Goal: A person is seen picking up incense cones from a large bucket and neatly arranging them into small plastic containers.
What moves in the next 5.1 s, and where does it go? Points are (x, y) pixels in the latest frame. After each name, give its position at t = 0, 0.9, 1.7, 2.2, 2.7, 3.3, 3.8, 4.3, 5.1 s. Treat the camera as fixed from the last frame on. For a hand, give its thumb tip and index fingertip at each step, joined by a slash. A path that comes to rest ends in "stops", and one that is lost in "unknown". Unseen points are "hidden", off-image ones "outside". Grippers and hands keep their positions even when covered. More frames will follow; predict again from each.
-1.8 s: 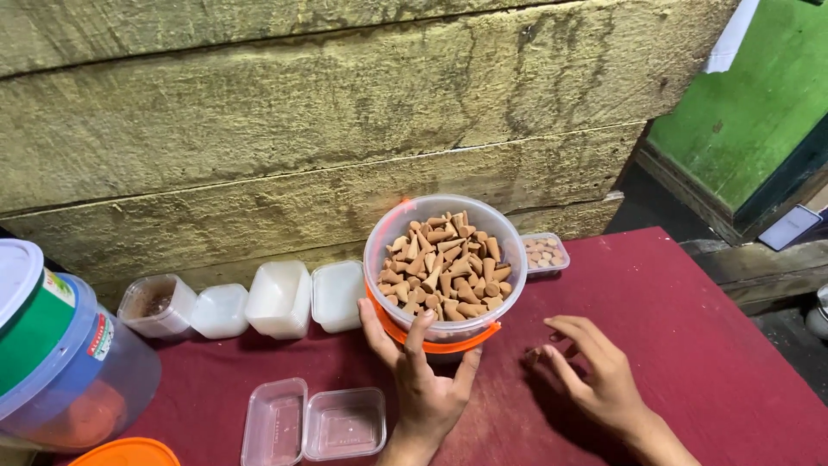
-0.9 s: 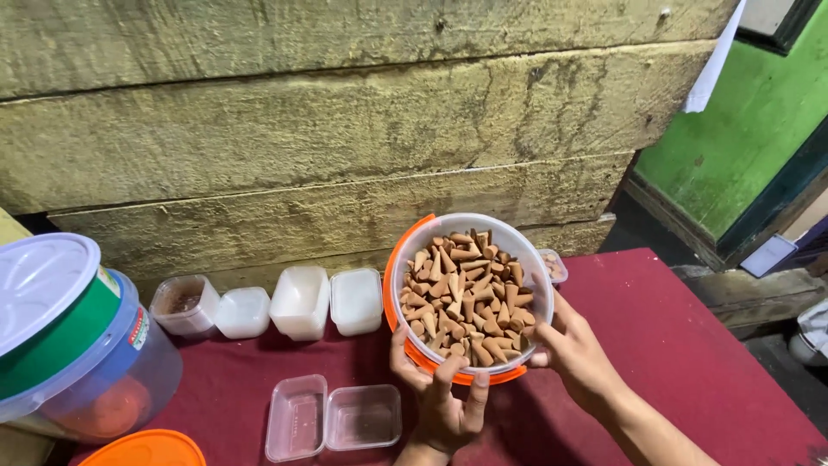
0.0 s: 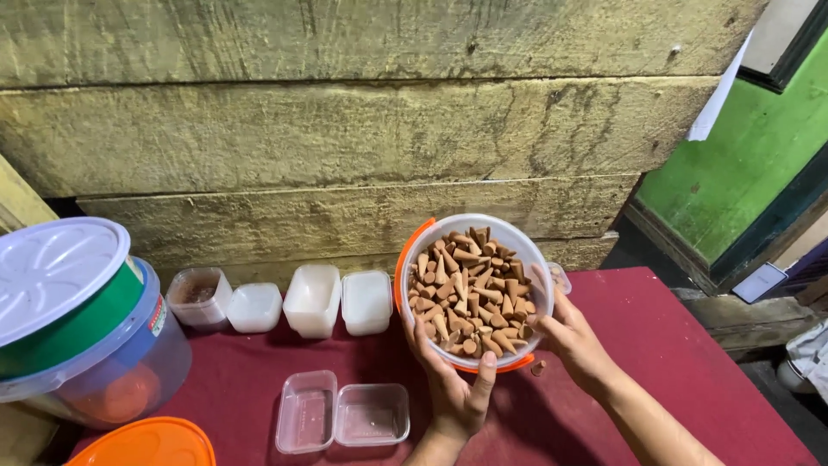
clear bucket of incense cones with orange handle: (474, 295) (476, 287) (472, 281) stops
tan incense cone: hidden hidden hidden hidden hidden (555, 330) (540, 355) (541, 359) (536, 365)
tan incense cone: hidden hidden hidden hidden hidden (543, 334) (530, 361) (536, 361) (530, 358)
left hand: (489, 359)/(422, 318) (485, 336)/(447, 307) (494, 338)/(457, 313) (493, 340)/(457, 314) (493, 338)/(457, 314) (493, 327)/(459, 290) (530, 382)/(521, 368) (541, 367)/(542, 355) (535, 372)/(524, 352)
right hand: (533, 319)/(532, 263) (525, 299)/(524, 263) (477, 298)/(470, 252) (494, 280)/(492, 283) (525, 281)/(514, 265) (557, 341)/(553, 315) (546, 361)/(537, 336) (547, 366)/(538, 341) (540, 367)/(531, 346)

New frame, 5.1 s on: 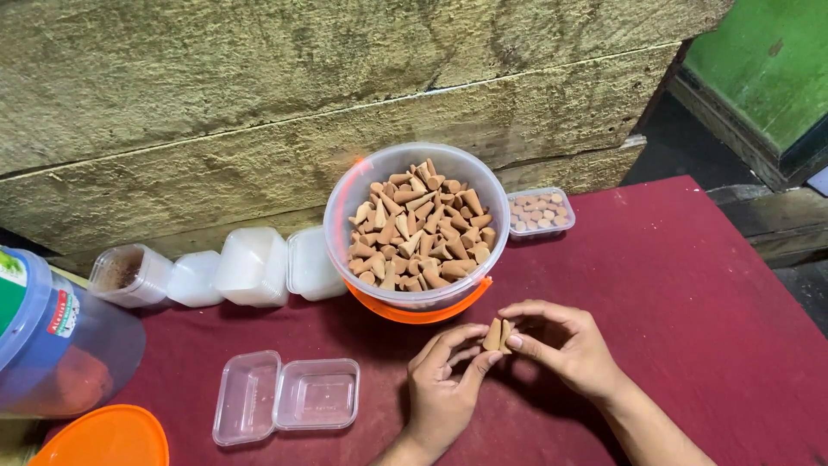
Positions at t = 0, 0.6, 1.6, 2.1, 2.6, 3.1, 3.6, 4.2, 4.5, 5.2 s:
tan incense cone: (506, 337) (533, 302) (535, 317) (535, 312) (532, 313) stops
tan incense cone: (492, 335) (499, 347) (520, 337) (515, 335) stops
left hand: (497, 353)/(484, 328) (502, 353)/(500, 345) (524, 345)/(519, 339) (518, 346)/(521, 332) (559, 383)/(550, 346) (419, 206)/(421, 185) (400, 201)/(425, 190) (441, 197)/(442, 199) (448, 194)/(449, 200) (458, 184)/(451, 193)
right hand: (509, 341)/(500, 314) (534, 293)/(534, 285) (552, 320)/(530, 309) (546, 318)/(539, 317) (544, 319)/(533, 313) (543, 323)/(530, 313) (543, 319)/(526, 312) (539, 319)/(523, 309) stops

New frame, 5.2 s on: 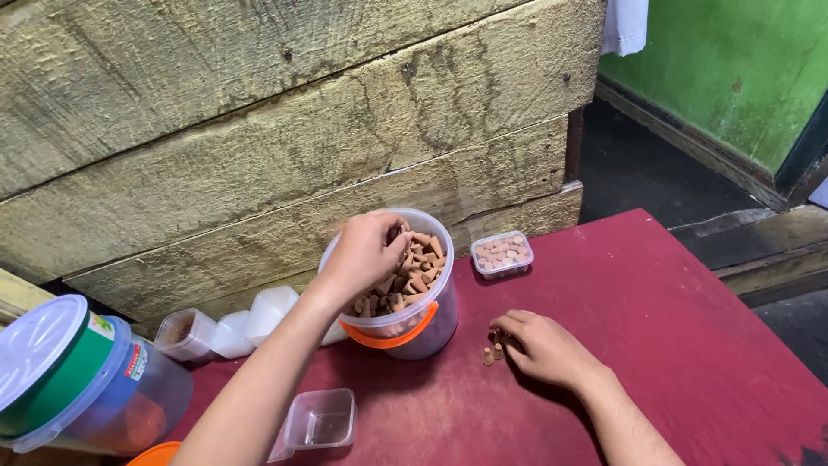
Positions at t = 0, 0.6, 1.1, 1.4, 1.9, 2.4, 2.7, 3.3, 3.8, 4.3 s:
small bunch of tan incense cones: (402, 236) (490, 360) (471, 368) (462, 376) (457, 390) (457, 386) (449, 381) (456, 368) (450, 368) (447, 366)
left hand: (408, 233)/(406, 241) (487, 352)/(489, 353) (467, 358)/(471, 354) (460, 365)/(464, 355) (460, 384)/(453, 358) (451, 379)/(438, 365) (444, 369)/(442, 365) (449, 378)/(453, 357) (453, 383)/(449, 358) (453, 381)/(442, 373)
right hand: (509, 343)/(491, 330) (511, 350)/(501, 343) (478, 387)/(482, 362) (467, 398)/(463, 368) (454, 402)/(455, 384) (455, 416)/(455, 363) (446, 406)/(451, 363) (452, 381)/(461, 361) (452, 386)/(459, 365) (480, 359)/(479, 351)

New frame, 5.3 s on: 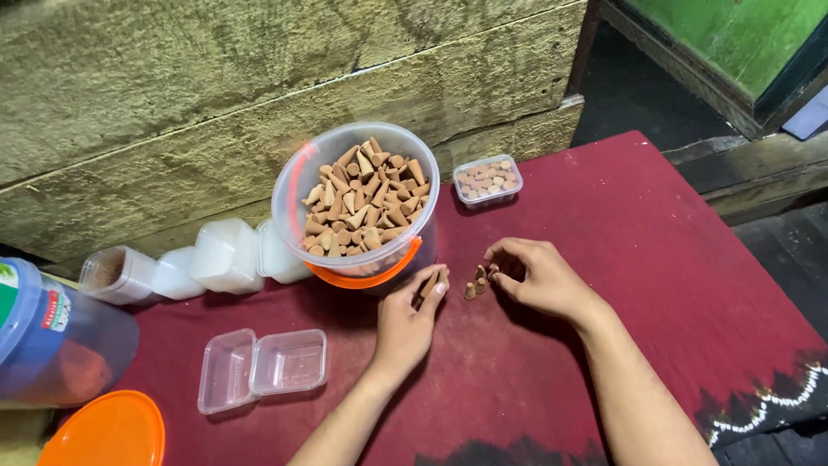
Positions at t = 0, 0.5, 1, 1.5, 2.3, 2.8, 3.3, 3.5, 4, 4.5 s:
small bunch of tan incense cones: (440, 277) (461, 270) (467, 271) (471, 274) stops
left hand: (442, 285)/(446, 263) (462, 275)/(471, 263) (463, 277)/(464, 267) (462, 284)/(465, 274) (462, 282)/(465, 269) (460, 281)/(467, 259) (438, 264)/(438, 252) (381, 175)/(386, 163) (422, 189)/(416, 185) (419, 189)/(412, 176)
right hand: (495, 276)/(484, 259) (496, 283)/(484, 263) (495, 282)/(482, 262) (495, 283)/(481, 263) (494, 283)/(478, 263) (495, 285)/(480, 267) (507, 273)/(485, 251) (505, 267)/(483, 240) stops

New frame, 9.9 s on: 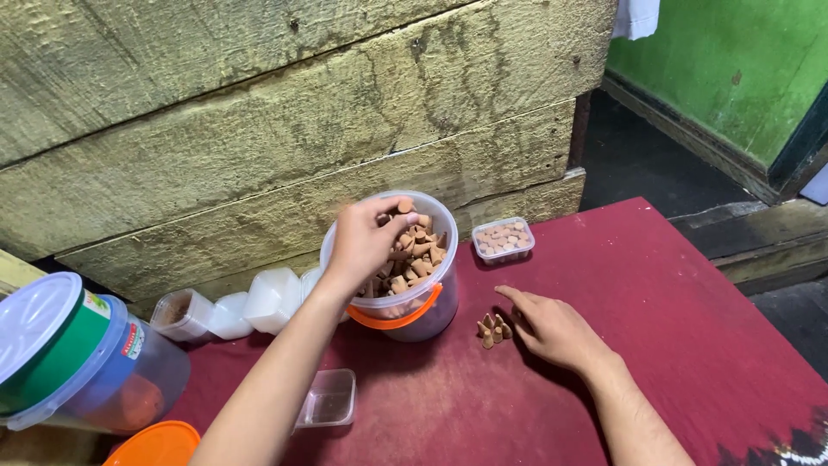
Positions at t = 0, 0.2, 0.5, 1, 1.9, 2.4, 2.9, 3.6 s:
handful of brown incense cones: (404, 220) (396, 257) (466, 393) (451, 372) (447, 373) (444, 370) (445, 371) (454, 379)
brown incense cone: hidden hidden (478, 392) (458, 364) (519, 282) (503, 312) stops
left hand: (411, 214)/(412, 197) (412, 253)/(412, 232) (474, 384)/(482, 373) (458, 365)/(460, 349) (449, 360)/(456, 354) (449, 358)/(455, 356) (449, 359)/(456, 354) (457, 369)/(460, 342)
right hand: (519, 322)/(501, 289) (514, 312)/(502, 285) (502, 355)/(499, 335) (454, 372)/(457, 359) (529, 285)/(522, 289) (513, 319)/(510, 314) (525, 309)/(512, 298) (460, 354)/(455, 347)

